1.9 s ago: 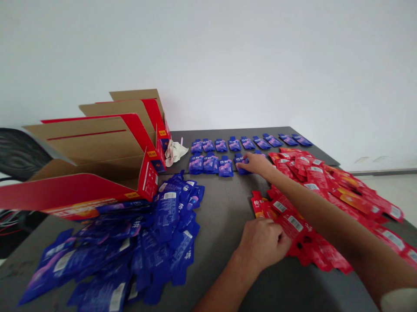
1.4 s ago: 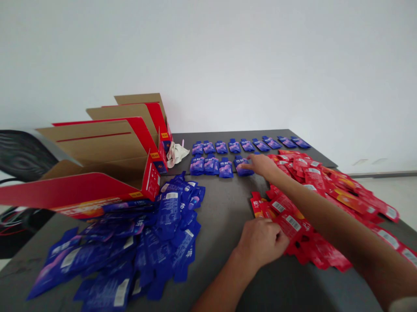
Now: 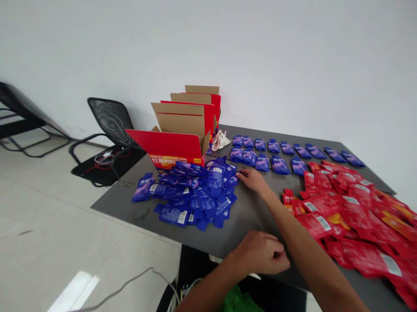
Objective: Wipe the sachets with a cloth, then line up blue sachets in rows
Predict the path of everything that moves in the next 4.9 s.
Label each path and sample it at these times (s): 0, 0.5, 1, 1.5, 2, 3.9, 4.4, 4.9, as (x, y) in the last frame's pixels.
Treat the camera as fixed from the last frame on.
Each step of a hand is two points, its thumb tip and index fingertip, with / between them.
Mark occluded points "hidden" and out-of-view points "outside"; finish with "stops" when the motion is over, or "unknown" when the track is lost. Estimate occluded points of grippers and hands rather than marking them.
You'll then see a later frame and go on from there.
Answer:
blue sachet: (216, 179) (216, 179) (215, 179) (222, 171) (304, 155) (298, 165) stops
left hand: (281, 257)/(273, 261) (283, 259)/(276, 261) (281, 258)/(274, 260) (278, 261)/(274, 264) (274, 264)/(270, 267) unknown
right hand: (237, 173)/(237, 176) (228, 171)/(228, 167) (212, 184)/(219, 168) (220, 167)/(225, 156) (306, 157)/(303, 153) (301, 171)/(295, 168) (298, 173)/(294, 168) (302, 171)/(301, 165)

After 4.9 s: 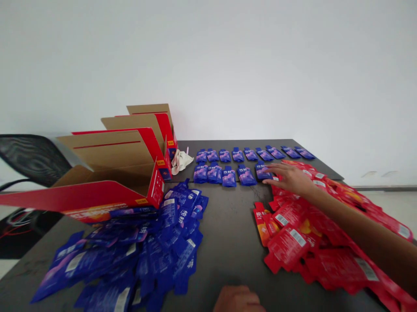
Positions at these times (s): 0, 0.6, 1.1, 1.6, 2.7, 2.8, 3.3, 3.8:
left hand: outside outside (257, 293)/(251, 311) (259, 293)/(251, 307) outside outside outside outside
right hand: (266, 180)/(264, 173) outside/(290, 293) outside/(270, 303) outside (182, 202)/(190, 191) (183, 202)/(190, 191) (187, 193)/(191, 196) unknown

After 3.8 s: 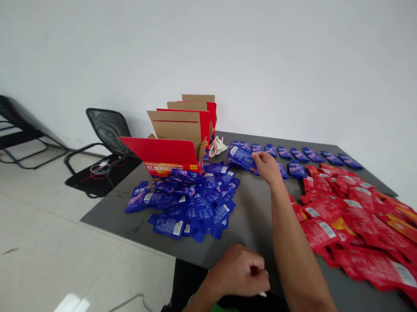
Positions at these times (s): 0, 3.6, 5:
blue sachet: hidden (290, 179) (261, 229)
left hand: (263, 279)/(252, 280) (253, 244)/(243, 261) (258, 228)/(262, 228)

